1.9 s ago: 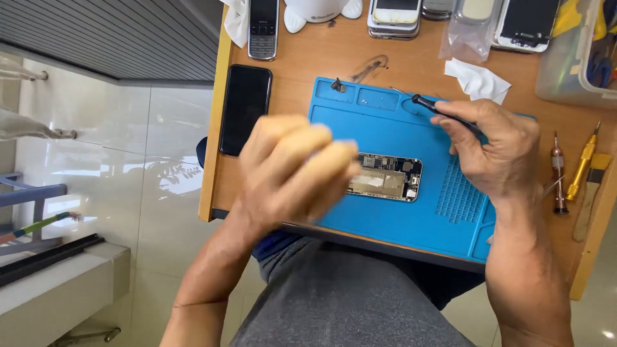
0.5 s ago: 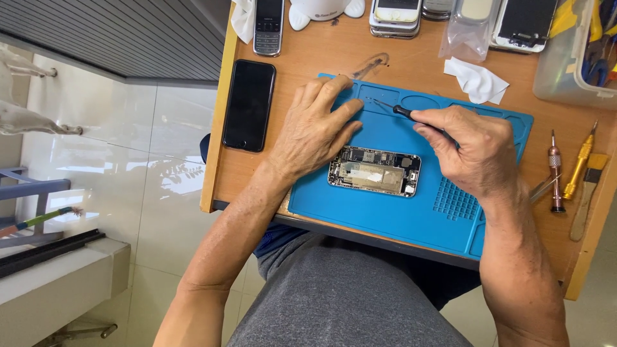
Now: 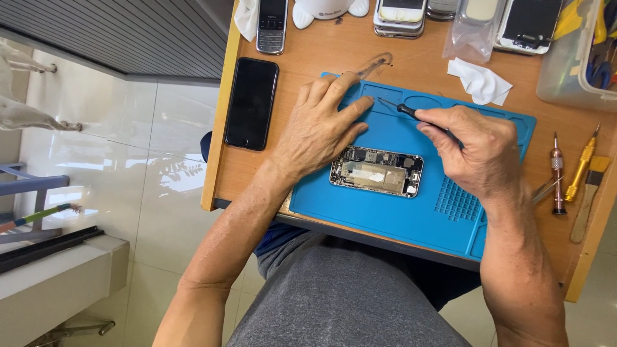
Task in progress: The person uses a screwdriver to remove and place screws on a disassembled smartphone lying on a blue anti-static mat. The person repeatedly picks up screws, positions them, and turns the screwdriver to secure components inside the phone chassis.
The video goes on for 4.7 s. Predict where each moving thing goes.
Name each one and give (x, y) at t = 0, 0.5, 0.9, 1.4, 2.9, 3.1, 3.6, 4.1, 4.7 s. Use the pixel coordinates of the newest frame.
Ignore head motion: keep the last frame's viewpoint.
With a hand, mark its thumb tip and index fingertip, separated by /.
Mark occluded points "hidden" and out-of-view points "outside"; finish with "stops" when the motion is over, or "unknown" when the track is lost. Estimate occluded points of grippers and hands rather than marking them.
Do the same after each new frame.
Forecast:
black-handled precision screwdriver: (415, 115) (413, 115) (414, 115) (413, 115) (414, 122) (412, 123) (412, 125) (414, 130) (411, 130)
left hand: (368, 125)/(368, 99) (361, 121)/(360, 100) (370, 127)/(369, 98) (361, 119)/(360, 99) (357, 110)/(363, 107) (354, 108)/(362, 107) (355, 113)/(358, 111) (351, 110)/(357, 117) (351, 111)/(358, 117)
right hand: (418, 126)/(420, 112) (415, 127)/(417, 115) (417, 127)/(418, 113) (418, 126)/(418, 114) (427, 131)/(423, 119) (426, 132)/(423, 120) (427, 134)/(423, 121) (427, 142)/(425, 130) (422, 140)/(419, 128)

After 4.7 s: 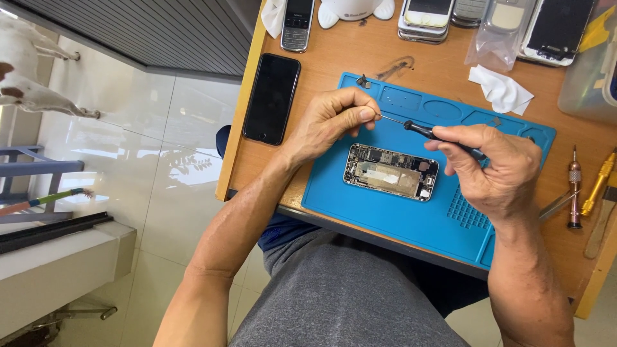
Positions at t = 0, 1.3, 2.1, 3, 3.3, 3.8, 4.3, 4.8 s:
black-handled precision screwdriver: (430, 133) (455, 112) (453, 112) (444, 115) (448, 115) (447, 117) (458, 121) (466, 127)
left hand: (371, 110)/(377, 117) (376, 112)/(381, 105) (379, 112)/(383, 94) (375, 112)/(380, 104) (376, 110)/(380, 105) stops
right hand: (441, 144)/(439, 131) (466, 117)/(464, 112) (463, 116)/(460, 110) (454, 117)/(451, 111) (459, 115)/(453, 111) (459, 116)/(454, 113) (476, 115)/(469, 115) (486, 121)/(481, 123)

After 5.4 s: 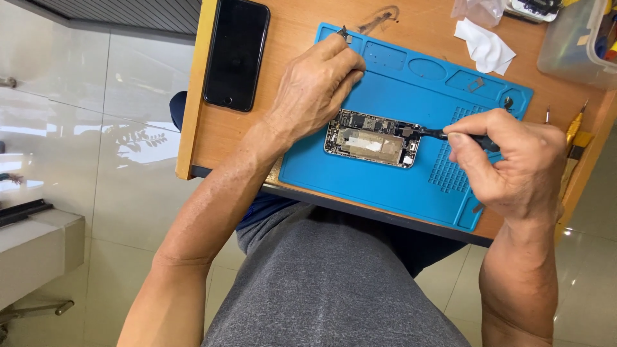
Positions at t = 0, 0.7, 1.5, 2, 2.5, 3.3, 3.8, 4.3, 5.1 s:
black-handled precision screwdriver: (445, 135) (441, 131) (430, 131) (423, 124) (429, 124) (435, 124) (432, 124) (429, 124) (427, 125)
right hand: (455, 131)/(452, 130) (449, 128)/(446, 126) (436, 128)/(435, 130) (424, 122)/(453, 131) (426, 123)/(444, 120) (419, 123)/(458, 133) (422, 122)/(444, 118) (438, 122)/(445, 126) (437, 122)/(444, 131)

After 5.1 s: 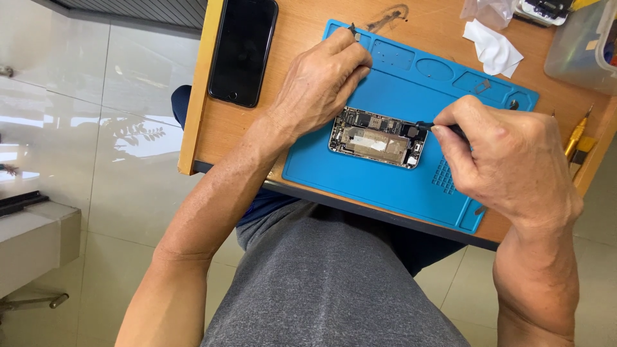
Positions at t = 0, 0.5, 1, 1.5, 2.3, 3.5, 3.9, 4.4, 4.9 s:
right hand: (445, 123)/(452, 132) (443, 124)/(450, 131) (442, 125)/(449, 131) (445, 125)/(450, 133) (438, 129)/(436, 112) (447, 128)/(435, 117) (448, 126)/(440, 124) (444, 130)/(433, 113) (435, 123)/(429, 97)

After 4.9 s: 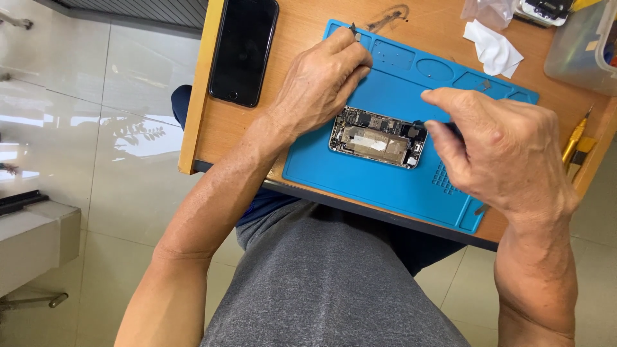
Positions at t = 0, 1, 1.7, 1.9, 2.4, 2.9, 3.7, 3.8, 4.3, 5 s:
black-handled precision screwdriver: (430, 124) (437, 127) (437, 127) (437, 126) (436, 127) (436, 125) (437, 126) (437, 126) (438, 127) (440, 145)
right hand: (436, 124)/(430, 98) (452, 126)/(429, 97) (452, 127)/(429, 98) (452, 128)/(429, 97) (453, 126)/(428, 99) (439, 123)/(427, 97) (450, 125)/(425, 94) (451, 126)/(426, 93) (454, 129)/(429, 95) (454, 149)/(438, 129)

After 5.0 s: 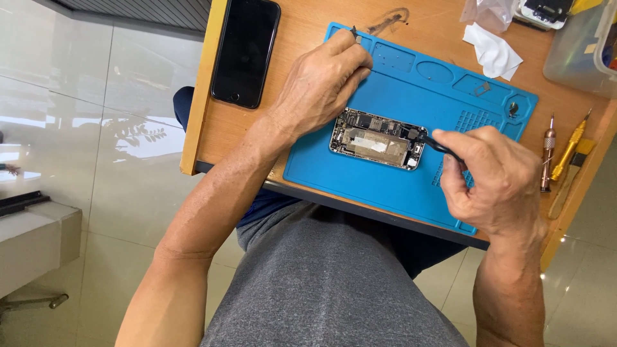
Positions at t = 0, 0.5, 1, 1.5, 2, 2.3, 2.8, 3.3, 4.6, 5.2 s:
black-handled precision screwdriver: (440, 147) (423, 151) (423, 152) (444, 106) (446, 100) (446, 97) (490, 58) (459, 71) (451, 80) (427, 84)
left hand: (365, 69)/(364, 68) (380, 114)/(373, 100) (376, 127)/(373, 111) (364, 72)/(361, 70) (407, 57)/(406, 57) (408, 58)/(393, 63) (374, 42)/(369, 39) (361, 48)/(373, 48) (365, 49)/(386, 47) (358, 32)/(369, 38)
right hand: (453, 151)/(438, 131) (435, 166)/(428, 152) (434, 170)/(428, 156) (451, 121)/(448, 102) (456, 114)/(447, 97) (457, 109)/(450, 91) (501, 69)/(495, 60) (464, 82)/(463, 71) (458, 90)/(457, 82) (430, 96)/(431, 86)

